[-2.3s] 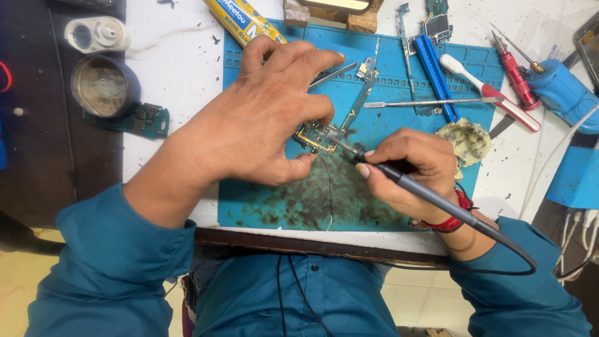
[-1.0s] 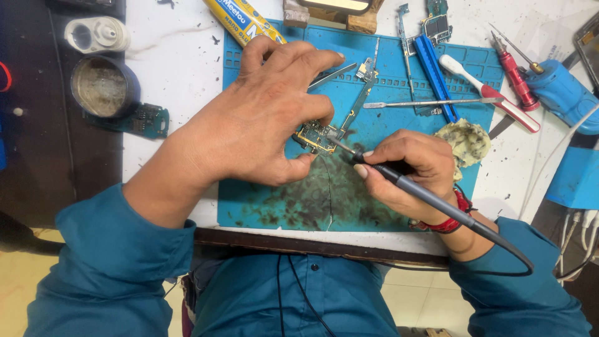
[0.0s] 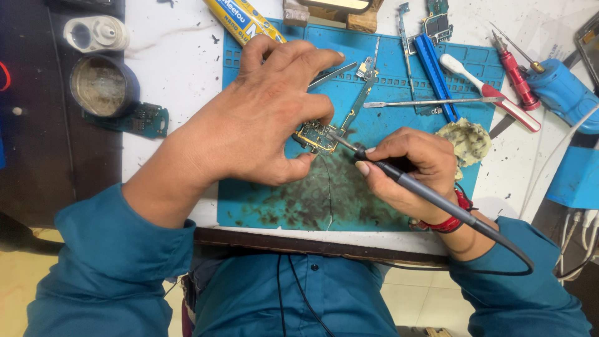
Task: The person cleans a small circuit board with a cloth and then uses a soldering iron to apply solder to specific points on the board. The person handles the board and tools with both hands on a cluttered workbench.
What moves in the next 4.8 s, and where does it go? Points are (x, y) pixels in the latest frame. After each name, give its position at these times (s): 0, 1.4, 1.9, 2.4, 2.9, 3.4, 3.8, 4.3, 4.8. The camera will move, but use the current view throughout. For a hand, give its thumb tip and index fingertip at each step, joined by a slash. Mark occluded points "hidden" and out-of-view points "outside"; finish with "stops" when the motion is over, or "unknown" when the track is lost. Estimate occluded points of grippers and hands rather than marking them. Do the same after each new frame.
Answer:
grey soldering iron: (409, 183) (409, 185) (429, 176) (439, 168) (453, 175) (446, 170) (422, 167) (423, 142) (406, 163)
small L-shaped circuit board: (318, 136) (318, 137) (319, 133) (328, 165) (314, 142) (326, 120) (324, 112) (325, 111) (333, 114)
metal tweezers with blue grip: (316, 81) (316, 81) (316, 81) (300, 107) (296, 73) (281, 95) (306, 62) stops
left hand: (307, 162)/(309, 126) (306, 163)/(308, 127) (306, 161)/(306, 117) (335, 177)/(315, 154) (294, 133)/(304, 89) (311, 152)/(295, 134) (310, 141)/(315, 89) (313, 137)/(319, 96) (306, 137)/(317, 97)
right hand: (363, 166)/(374, 157) (364, 163)/(375, 155) (386, 154)/(397, 146) (407, 140)/(417, 134) (422, 138)/(431, 128) (414, 138)/(425, 127) (375, 142)/(383, 131) (377, 131)/(384, 125) (362, 148)/(374, 139)

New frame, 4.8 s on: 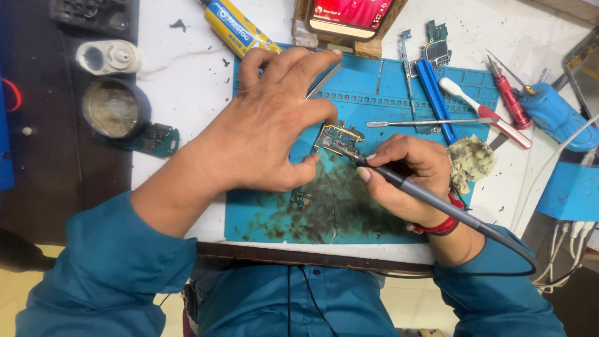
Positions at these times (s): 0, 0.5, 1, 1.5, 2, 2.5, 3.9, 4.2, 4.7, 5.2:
right hand: (365, 171)/(376, 163) (360, 171)/(371, 164) (361, 173)/(370, 165) (359, 171)/(369, 164) (359, 172)/(367, 164) (356, 173)/(366, 163) (359, 168)/(369, 160) (361, 168)/(370, 162) (357, 173)/(365, 165) (356, 175)/(364, 167)

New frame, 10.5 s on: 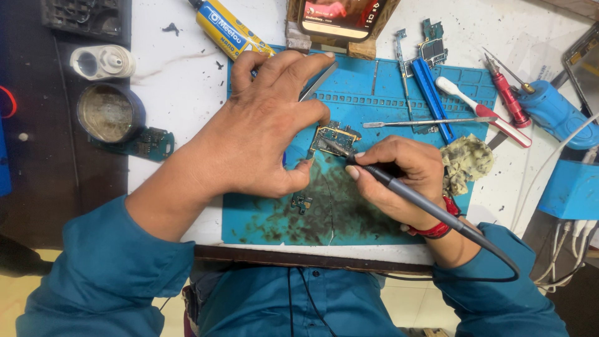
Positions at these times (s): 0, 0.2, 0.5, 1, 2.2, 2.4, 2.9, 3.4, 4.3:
grey soldering iron: (397, 187) (396, 187) (397, 187) (397, 190) (422, 171) (417, 178) (451, 194) (455, 209) (398, 193)
small L-shaped circuit board: (333, 141) (333, 141) (334, 141) (334, 141) (334, 141) (334, 139) (334, 142) (332, 141) (326, 130)
left hand: (303, 167)/(313, 127) (303, 168)/(314, 127) (303, 167)/(315, 127) (302, 167)/(316, 126) (308, 168)/(311, 128) (310, 168)/(308, 124) (309, 177)/(336, 122) (312, 175)/(340, 117) (308, 160)/(312, 126)
right hand: (354, 171)/(362, 162) (353, 172)/(362, 162) (354, 172)/(362, 163) (353, 175)/(362, 166) (384, 144)/(395, 140) (381, 145)/(391, 143) (415, 158)/(431, 158) (418, 172)/(439, 170) (356, 173)/(368, 166)

